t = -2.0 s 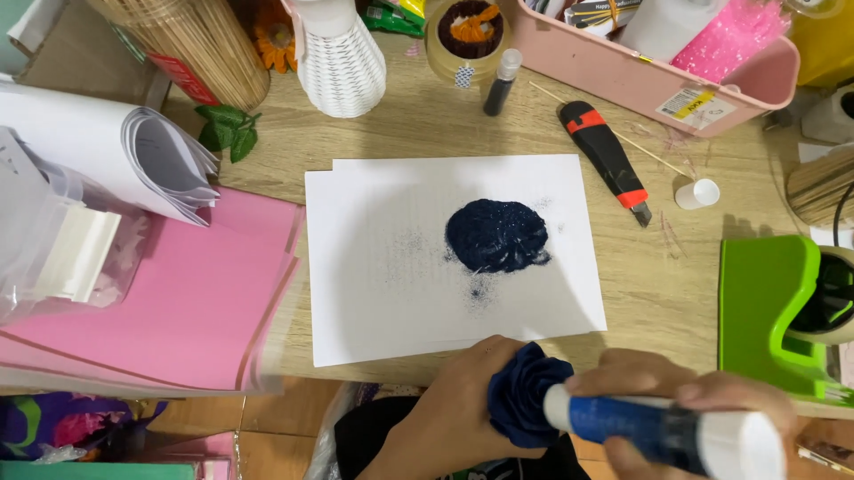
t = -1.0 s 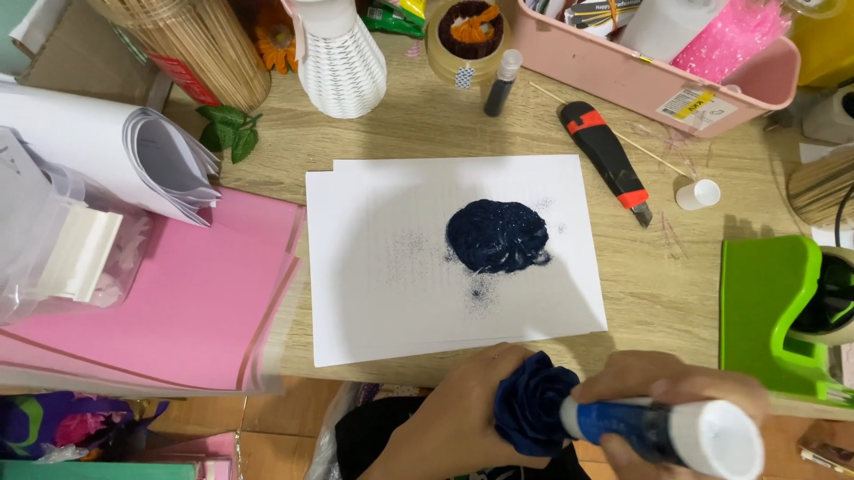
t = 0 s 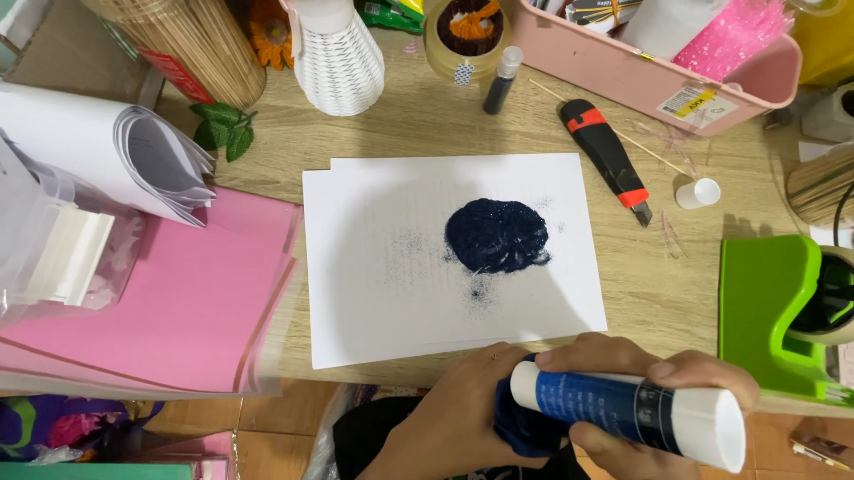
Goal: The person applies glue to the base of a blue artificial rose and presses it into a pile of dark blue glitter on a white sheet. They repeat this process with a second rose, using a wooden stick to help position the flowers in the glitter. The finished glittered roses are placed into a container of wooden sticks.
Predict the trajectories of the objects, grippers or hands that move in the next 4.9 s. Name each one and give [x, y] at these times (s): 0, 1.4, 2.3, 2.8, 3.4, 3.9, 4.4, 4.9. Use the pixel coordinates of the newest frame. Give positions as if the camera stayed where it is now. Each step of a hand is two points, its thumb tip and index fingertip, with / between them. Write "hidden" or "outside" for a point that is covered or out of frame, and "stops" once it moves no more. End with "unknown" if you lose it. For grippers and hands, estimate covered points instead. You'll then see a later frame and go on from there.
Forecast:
dark blue fabric rose on a wooden stick: [526, 419] [522, 435] [538, 407] [536, 414] [471, 365] [347, 326] [335, 312] [313, 288]
blue and white glue stick: [624, 407] [592, 409] [651, 371] [653, 377] [771, 336] [734, 300] [698, 280] [697, 276]
left hand: [558, 457]/[552, 369] [562, 454]/[551, 377] [558, 454]/[547, 383] [551, 457]/[547, 371] [509, 412]/[499, 334] [354, 366]/[381, 287] [334, 333]/[365, 275] [276, 302]/[346, 253]
right hand: [578, 435]/[664, 381] [540, 443]/[612, 378] [602, 379]/[670, 339] [608, 391]/[674, 343] [809, 345]/[807, 309] [706, 325]/[716, 289] [659, 288]/[698, 275] [637, 417]/[631, 381]

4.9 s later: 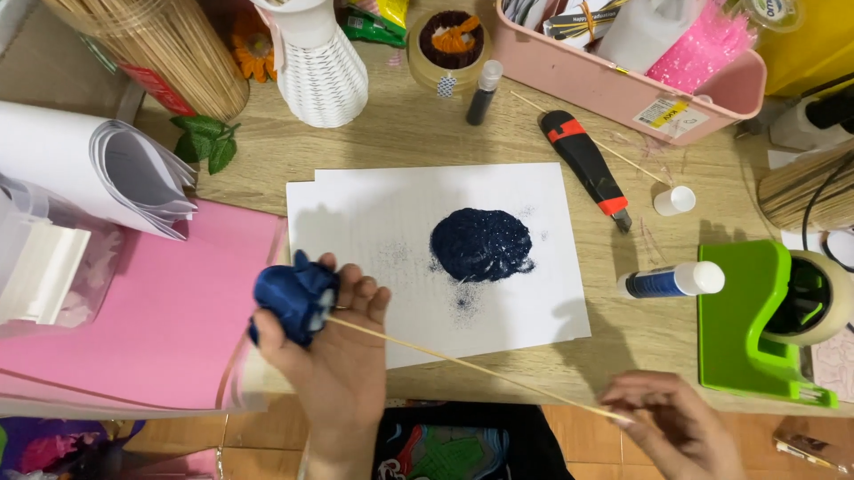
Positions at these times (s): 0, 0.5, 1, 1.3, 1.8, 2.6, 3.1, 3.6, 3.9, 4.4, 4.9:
dark blue fabric rose on a wooden stick: [295, 300] [437, 279] [476, 244] [459, 237] [452, 237] [458, 240] [474, 247] [495, 241] [489, 236] [466, 226] [448, 239]
left hand: [256, 315]/[328, 264] [468, 431]/[524, 314] [233, 148]/[279, 145] [227, 163]/[268, 158] [227, 164]/[272, 160] [230, 165]/[270, 160] [233, 164]/[272, 159] stops
right hand: [619, 423]/[613, 387] [630, 337]/[598, 320] [600, 201]/[576, 222] [537, 190]/[525, 209] [513, 192]/[504, 208] [516, 207]/[505, 220] [542, 224]/[534, 236] [574, 207]/[562, 224] [560, 196]/[551, 213] [527, 180]/[522, 197] [486, 200]/[481, 221]

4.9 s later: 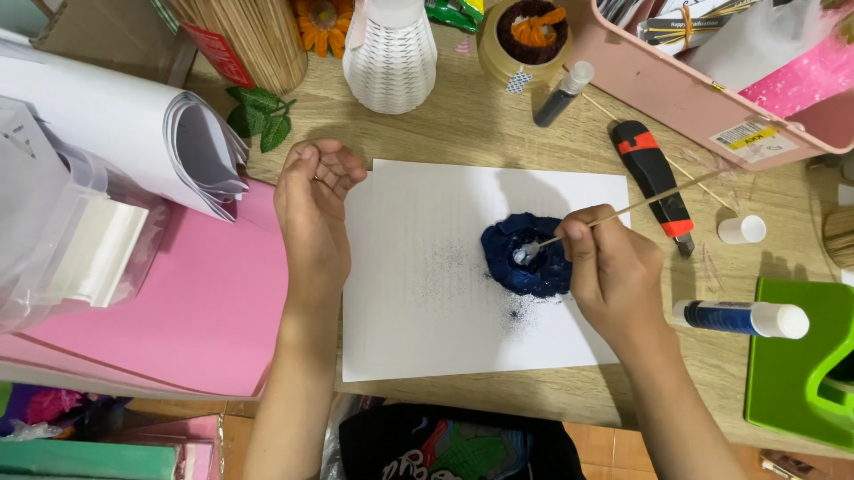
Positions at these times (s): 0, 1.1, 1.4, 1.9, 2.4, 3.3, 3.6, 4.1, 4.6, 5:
dark blue fabric rose on a wooden stick: [523, 253] [540, 264] [535, 263] [530, 259] [537, 263] [555, 285] [601, 282] [600, 256] [576, 262] [590, 260]
right hand: [575, 219]/[561, 238] [614, 250]/[595, 262] [606, 249]/[589, 259] [602, 189]/[583, 212] [626, 233]/[602, 249] [647, 371]/[623, 352] [651, 358]/[636, 344] [678, 353]/[682, 318] [673, 354]/[645, 325] [668, 352]/[653, 326]

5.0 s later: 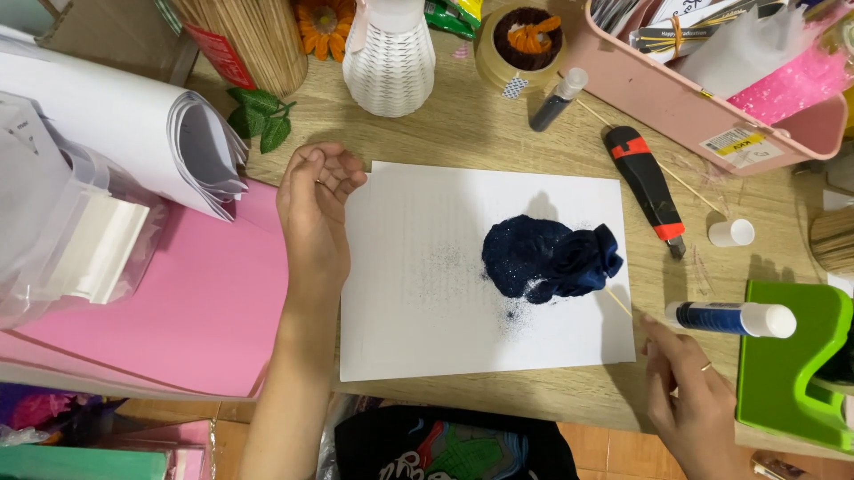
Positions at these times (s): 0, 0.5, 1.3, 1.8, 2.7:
dark blue fabric rose on a wooden stick: [584, 261] [585, 263] [590, 268] [592, 277] [592, 279]
right hand: [660, 351]/[646, 325] [664, 355]/[641, 330] [663, 356]/[643, 334] [667, 364]/[649, 342] [662, 365]/[675, 338]

